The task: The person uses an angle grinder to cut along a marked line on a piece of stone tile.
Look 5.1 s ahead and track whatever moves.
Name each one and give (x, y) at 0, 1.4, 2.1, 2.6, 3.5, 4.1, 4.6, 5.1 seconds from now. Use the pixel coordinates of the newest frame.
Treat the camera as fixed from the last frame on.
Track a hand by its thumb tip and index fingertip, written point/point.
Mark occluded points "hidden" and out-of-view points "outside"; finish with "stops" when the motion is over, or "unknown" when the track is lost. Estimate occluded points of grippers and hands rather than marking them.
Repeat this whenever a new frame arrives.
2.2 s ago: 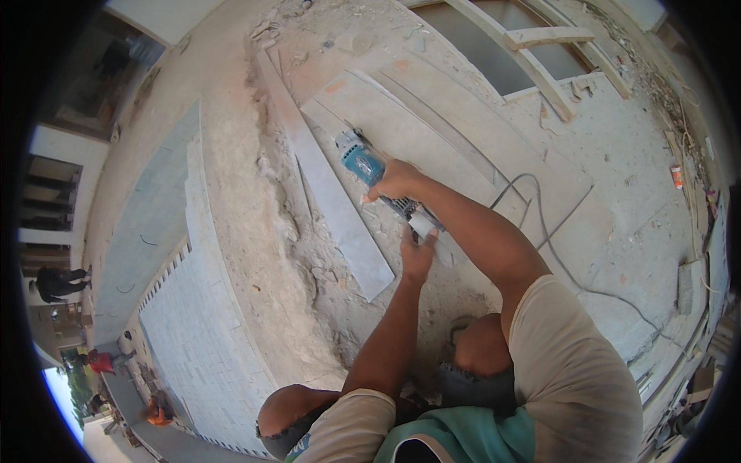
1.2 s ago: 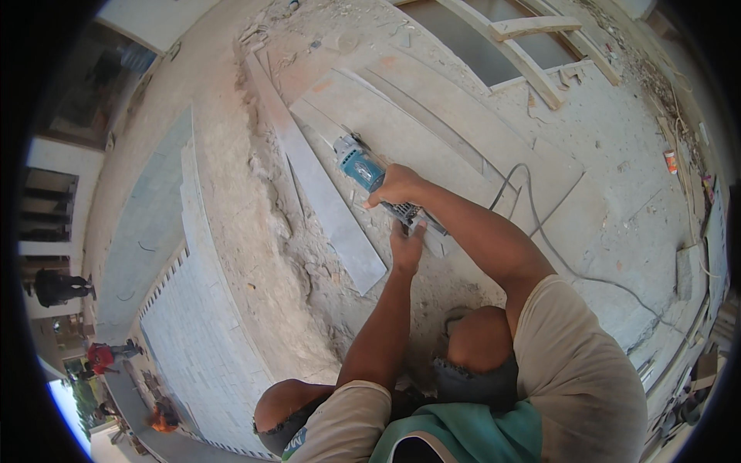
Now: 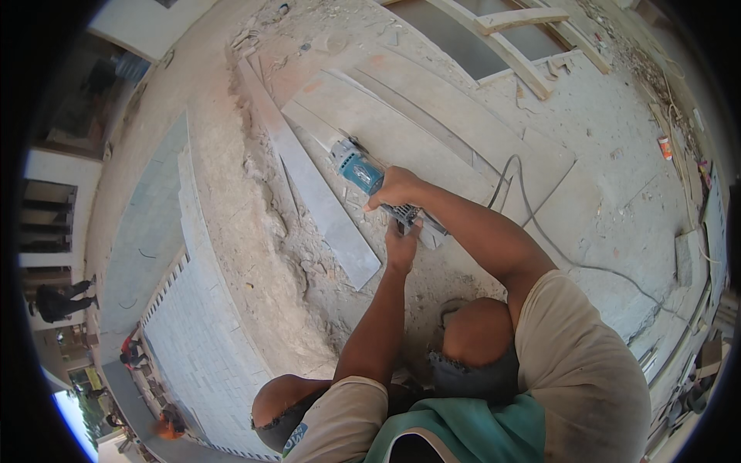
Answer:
blue angle grinder: (367, 176) (376, 183) (381, 189) (387, 192) (390, 199) (393, 198) (399, 203) (401, 205)
left hand: (419, 221)/(408, 209) (416, 227)/(407, 209) (369, 192)/(374, 194) (381, 184)/(386, 190) (387, 192)/(391, 197) (391, 191)/(395, 196) (397, 196)/(398, 202) (399, 197)/(400, 204)
right hand: (372, 211)/(391, 196) (382, 218)/(403, 205) (388, 225)/(408, 210) (393, 227)/(410, 212) (397, 235)/(414, 221) (401, 235)/(418, 219) (407, 240)/(423, 225) (408, 242)/(424, 227)

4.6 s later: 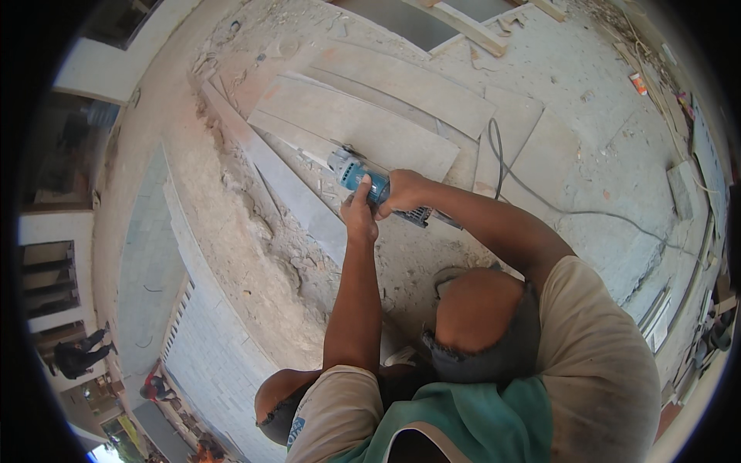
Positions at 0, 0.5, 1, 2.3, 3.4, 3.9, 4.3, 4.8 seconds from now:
blue angle grinder: (369, 184) (371, 185) (377, 188) (411, 132) (377, 170) (365, 179) stops
stone tile with marked line: (351, 126) (351, 126) (351, 126) (343, 141) (342, 130) (346, 123) stops
left hand: (366, 178)/(370, 184) (367, 179)/(372, 185) (374, 181)/(378, 187) (431, 209)/(406, 196) (392, 196)/(368, 189) stops
right hand: (383, 218)/(398, 202) (385, 220)/(400, 203) (391, 224)/(406, 205) (411, 164)/(423, 154) (385, 204)/(399, 181) (375, 213)/(390, 193) stops

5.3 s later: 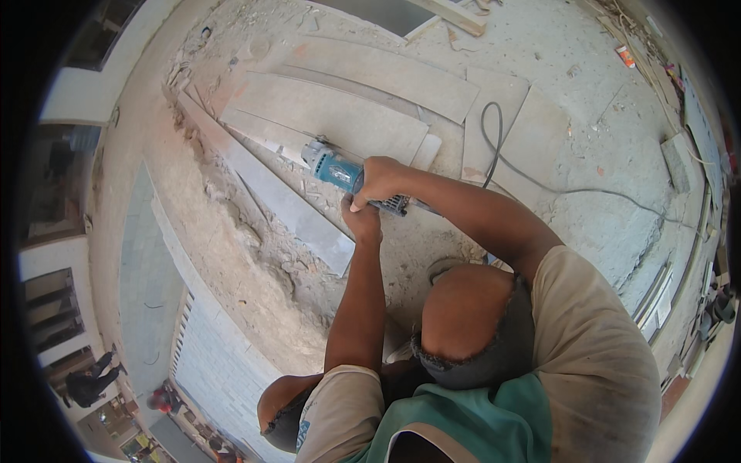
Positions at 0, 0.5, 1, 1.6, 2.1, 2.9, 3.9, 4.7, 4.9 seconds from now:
blue angle grinder: (346, 175) (348, 176) (352, 178) (358, 179) (360, 181) (368, 184) (376, 190) (381, 192) (383, 192)
right hand: (359, 209)/(378, 187) (362, 210)/(380, 187) (366, 212)/(383, 188) (374, 215)/(391, 193) (375, 216)/(392, 191) (384, 222)/(401, 198) (394, 228)/(409, 203) (397, 229)/(413, 204) (400, 230)/(414, 204)

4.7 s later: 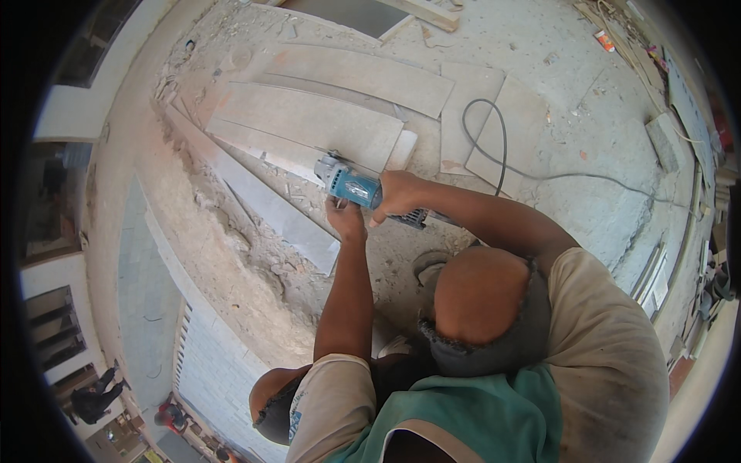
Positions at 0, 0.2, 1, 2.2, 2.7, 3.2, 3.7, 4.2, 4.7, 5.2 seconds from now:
blue angle grinder: (361, 191) (363, 191) (367, 192) (377, 196) (381, 198) (385, 200) stops
left hand: (355, 194)/(338, 188) (354, 193)/(339, 187) (313, 173)/(310, 177) (321, 168)/(307, 177) stops
right hand: (378, 226)/(394, 201) (382, 226)/(395, 201) (383, 227)/(393, 202) (392, 230)/(405, 208) (397, 231)/(412, 212) (401, 236)/(410, 209) stops

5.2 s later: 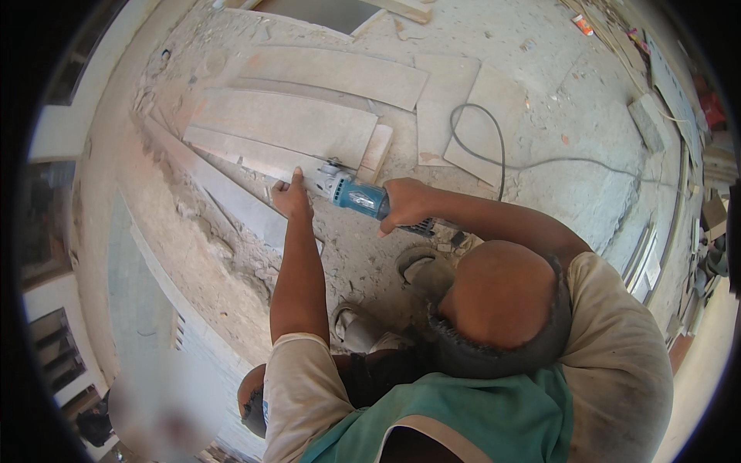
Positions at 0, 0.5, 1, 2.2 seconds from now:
blue angle grinder: (367, 199) (371, 201) (376, 203) (412, 91)
left hand: (298, 168)/(285, 179) (298, 169)/(284, 179) (298, 169)/(285, 179) (409, 166)/(386, 150)
right hand: (385, 235)/(393, 206) (386, 235)/(397, 208) (391, 238)/(398, 209) (400, 123)/(417, 118)

